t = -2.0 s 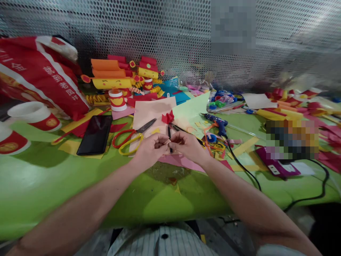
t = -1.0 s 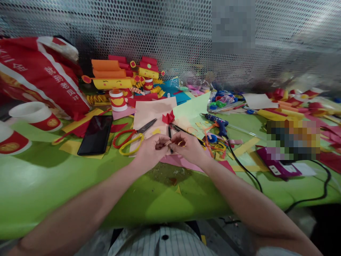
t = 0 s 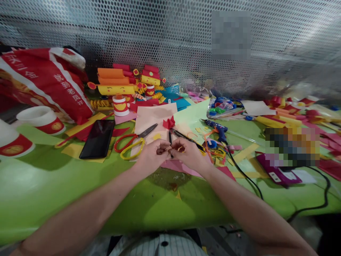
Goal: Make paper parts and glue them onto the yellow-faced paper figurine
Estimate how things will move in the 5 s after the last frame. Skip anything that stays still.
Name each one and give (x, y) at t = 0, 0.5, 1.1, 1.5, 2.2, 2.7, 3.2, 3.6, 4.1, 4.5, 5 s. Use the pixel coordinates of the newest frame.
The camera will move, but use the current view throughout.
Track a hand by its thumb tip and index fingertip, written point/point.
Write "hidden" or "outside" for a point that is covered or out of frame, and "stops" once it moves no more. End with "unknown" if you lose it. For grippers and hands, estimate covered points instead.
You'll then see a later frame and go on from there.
left hand: (171, 152)/(171, 148) (168, 153)/(171, 148) (167, 151)/(169, 146) (167, 151)/(169, 146) (168, 152)/(170, 147) (173, 153)/(172, 142) (174, 150)/(171, 145) (170, 150)/(170, 145) (169, 151)/(171, 140) stops
right hand: (170, 151)/(171, 150) (172, 152)/(170, 150) (170, 152)/(167, 148) (169, 154)/(166, 147) (171, 151)/(168, 147) (171, 149)/(170, 145) (169, 152)/(166, 147) (168, 155)/(164, 147) (170, 153)/(165, 149) (171, 150)/(166, 150) (171, 147)/(167, 148)

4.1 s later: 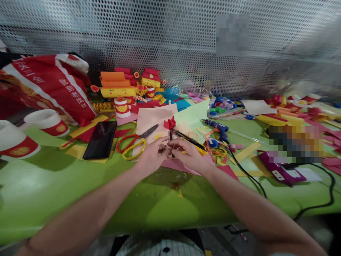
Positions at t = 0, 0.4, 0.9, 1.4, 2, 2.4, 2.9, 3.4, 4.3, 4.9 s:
accordion-folded paper spring: (168, 147) (168, 146) (169, 147) (170, 145) (168, 143) (171, 143) (172, 143) stops
right hand: (172, 152)/(166, 148) (172, 149)/(168, 150) (172, 147)/(169, 148) (173, 145)/(172, 143) (174, 150)/(173, 141) (172, 151)/(170, 143) (174, 149)/(176, 141) (177, 145)/(179, 138) (178, 144)/(178, 136) (178, 143)/(178, 135)

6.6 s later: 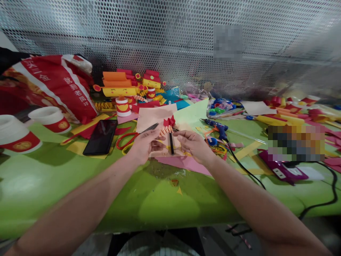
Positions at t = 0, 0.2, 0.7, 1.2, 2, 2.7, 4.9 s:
accordion-folded paper spring: (166, 131) (168, 134) (160, 127) (165, 130) (159, 126) (168, 136) (179, 135)
left hand: (161, 131)/(160, 136) (163, 134)/(161, 138) (155, 128)/(155, 133) (161, 132)/(158, 136) (154, 127)/(156, 131) (169, 140)/(166, 138) unknown
right hand: (176, 136)/(174, 137) (173, 140)/(174, 140) (189, 126)/(189, 133) (199, 121)/(197, 135) unknown

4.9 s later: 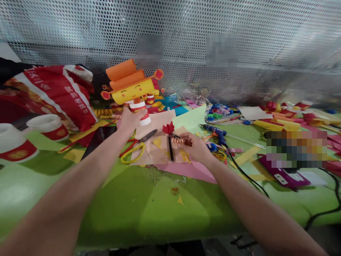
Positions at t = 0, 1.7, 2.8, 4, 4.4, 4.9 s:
accordion-folded paper spring: (179, 141) (188, 151) stops
blue hot glue gun: (217, 132) hidden (193, 136) stops

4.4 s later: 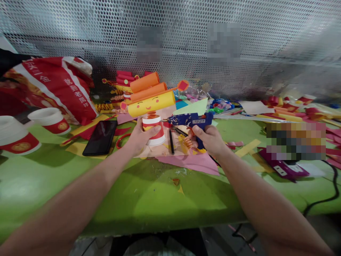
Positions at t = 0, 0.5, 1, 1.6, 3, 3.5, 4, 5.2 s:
blue hot glue gun: (193, 122) (193, 122) (193, 121) (192, 122) (192, 120) (228, 109) (225, 123) (223, 126)
right hand: (192, 126)/(191, 138) (192, 127)/(193, 139) (191, 127)/(195, 140) (191, 128)/(195, 141) (192, 125)/(194, 138) (222, 110)/(225, 118) (217, 127)/(223, 130) (188, 144)/(180, 137)

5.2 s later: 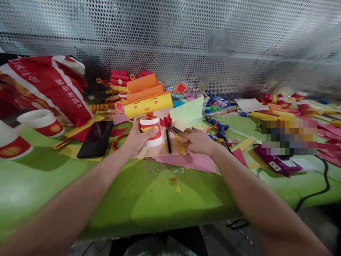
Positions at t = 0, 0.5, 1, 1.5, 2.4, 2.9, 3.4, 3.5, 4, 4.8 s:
accordion-folded paper spring: (182, 139) (182, 128) (180, 129) (180, 129) (179, 131) stops
yellow-faced paper figurine with orange hat: (149, 107) (153, 109) (159, 112) (162, 115) (165, 116) stops
left hand: (159, 130)/(150, 118) (164, 133)/(153, 121) (168, 138)/(157, 125) (171, 140)/(159, 126) (173, 142)/(161, 128) (174, 143)/(162, 128) stops
right hand: (185, 143)/(177, 136) (181, 133)/(179, 127) (176, 134)/(177, 130) (174, 134)/(175, 130) (172, 135)/(176, 130) stops

